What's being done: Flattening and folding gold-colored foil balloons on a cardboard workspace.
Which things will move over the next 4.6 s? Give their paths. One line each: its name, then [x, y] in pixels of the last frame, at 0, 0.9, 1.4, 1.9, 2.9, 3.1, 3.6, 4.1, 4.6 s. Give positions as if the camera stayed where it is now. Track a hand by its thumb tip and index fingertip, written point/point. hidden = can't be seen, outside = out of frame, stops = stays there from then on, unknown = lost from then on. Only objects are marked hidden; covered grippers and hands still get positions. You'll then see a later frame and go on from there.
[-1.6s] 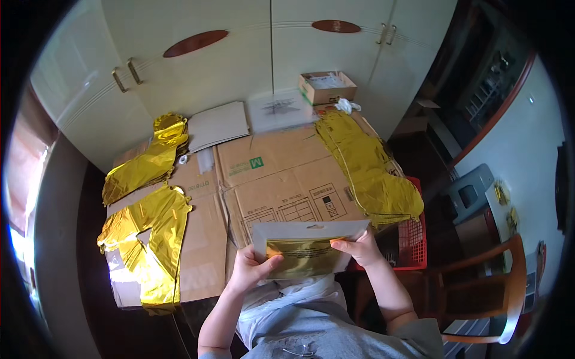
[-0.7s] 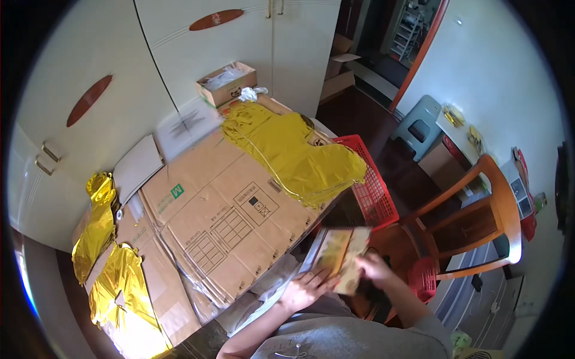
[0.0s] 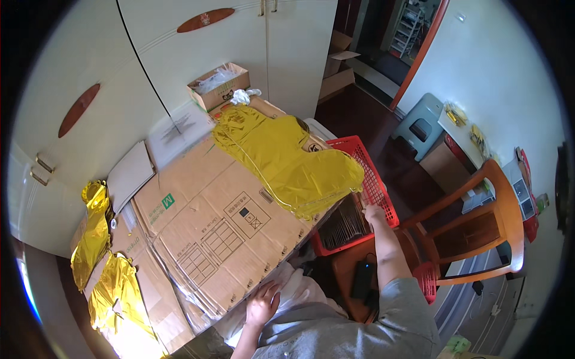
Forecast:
gold foil letter A balloon: [121, 301] [121, 301] [121, 301] [121, 301] [132, 309] [116, 310] [115, 304] [113, 346] outside
left hand: [279, 296]/[278, 288] [278, 294]/[277, 287] [290, 310]/[285, 292] [204, 347]/[204, 346] [132, 358]/[126, 357] [137, 307]/[127, 305] [122, 288]/[124, 294] outside unknown
right hand: [363, 210]/[368, 211] [359, 211]/[367, 211] [273, 304]/[276, 309] [218, 345]/[209, 347] [136, 270]/[139, 269] [129, 271]/[129, 270] [125, 274]/[108, 264] unknown

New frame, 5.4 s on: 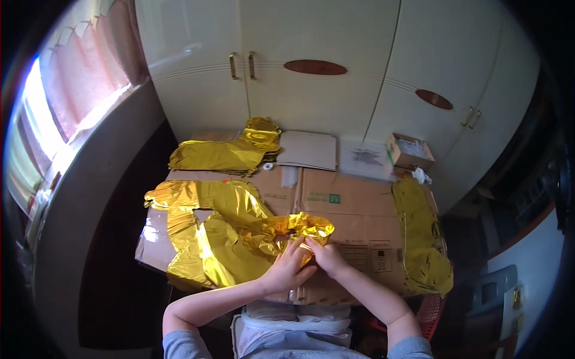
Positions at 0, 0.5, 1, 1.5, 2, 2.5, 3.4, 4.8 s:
gold foil letter A balloon: [261, 244] [330, 233] [325, 221] [329, 231] [337, 242] [307, 242] stops
gold foil L-shaped balloon: [420, 238] [420, 238] [420, 238] [420, 238] [422, 233] [421, 243] [485, 209] [361, 234]
left hand: [311, 269]/[308, 250] [305, 249]/[314, 233] [295, 217]/[294, 184] [281, 226]/[281, 194] [313, 260]/[320, 232] [383, 258]/[392, 246] [412, 261]/[423, 233] [356, 221]/[356, 204]
right hand: [308, 239]/[302, 240] [356, 216]/[358, 206] [318, 268]/[322, 240] [364, 269]/[361, 253] [406, 272]/[413, 250] [425, 252]/[419, 257] [518, 213]/[511, 206] [323, 290]/[330, 282]

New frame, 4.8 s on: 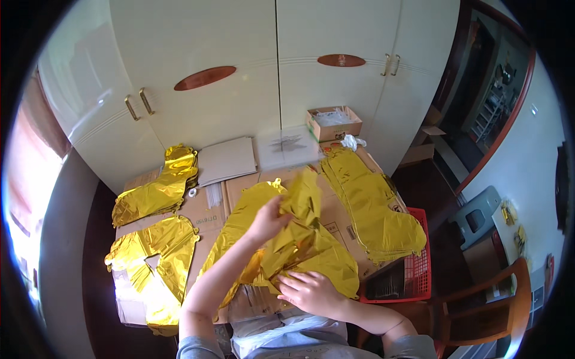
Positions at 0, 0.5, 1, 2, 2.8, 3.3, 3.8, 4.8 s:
gold foil L-shaped balloon: [296, 229] [277, 245] [275, 249] [274, 249] [277, 255] stops
left hand: [289, 216]/[284, 199] [254, 219]/[239, 192] [259, 254]/[250, 225] [262, 249]/[252, 220] [171, 205]/[172, 199] [170, 203]/[173, 198] [166, 201]/[169, 194] [172, 201]/[172, 198]
right hand: [279, 297]/[283, 287] [282, 306]/[278, 284] [314, 260]/[313, 238] [320, 278]/[319, 247] [205, 216]/[201, 204] [183, 204]/[186, 200] [182, 199]/[184, 198] [177, 195]/[179, 191]

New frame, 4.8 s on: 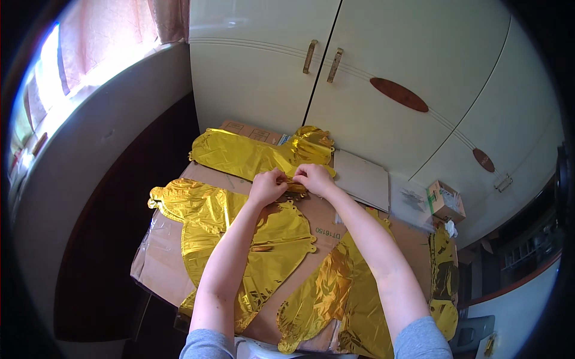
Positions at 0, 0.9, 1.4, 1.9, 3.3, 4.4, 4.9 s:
left hand: [284, 182]/[283, 178] [285, 178]/[281, 177] [285, 178]/[281, 176] [284, 178]/[282, 176] [284, 182]/[282, 177] [280, 170]/[278, 173] [267, 159]/[265, 160]
right hand: [293, 179]/[296, 176] [295, 177]/[298, 175] [298, 176]/[300, 173] [299, 179]/[298, 175] [295, 184]/[296, 182] [288, 181]/[290, 180] [279, 188]/[290, 160]

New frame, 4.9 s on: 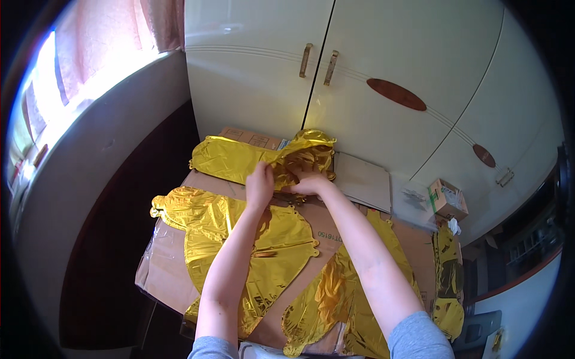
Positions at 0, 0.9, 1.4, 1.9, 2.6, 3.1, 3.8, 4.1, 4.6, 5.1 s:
gold foil long letter balloon: [262, 159] [152, 234] [271, 183] [417, 210] [443, 298] [383, 298] stops
left hand: [269, 164]/[266, 166] [99, 182]/[103, 149] [258, 144]/[259, 139] [378, 207]/[374, 193] [392, 248]/[407, 237] [342, 299]/[351, 291] [370, 318]/[382, 289] [369, 319]/[382, 289] unknown
right hand: [281, 193]/[292, 164] [283, 196]/[296, 159] [316, 259]/[307, 194] [437, 232]/[431, 225] [458, 321]/[463, 318] [384, 350]/[382, 345] [385, 350]/[381, 345] [378, 356]/[381, 345] [395, 283]/[403, 269] [400, 283]/[394, 278]

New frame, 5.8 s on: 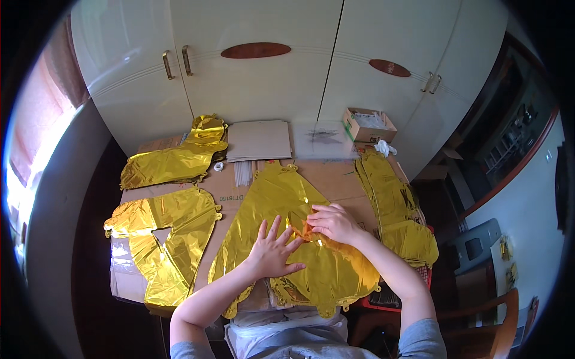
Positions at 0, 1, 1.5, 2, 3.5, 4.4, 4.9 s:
left hand: [304, 267]/[299, 236] [315, 248]/[312, 229] [308, 261]/[316, 229] [307, 265]/[315, 229] [310, 268]/[317, 228] [305, 272]/[317, 229] unknown
right hand: [313, 233]/[310, 222] [312, 242]/[302, 202] [313, 247]/[303, 203] [351, 266]/[354, 248] [293, 309]/[294, 305] [326, 284]/[324, 269] [325, 293]/[323, 262]

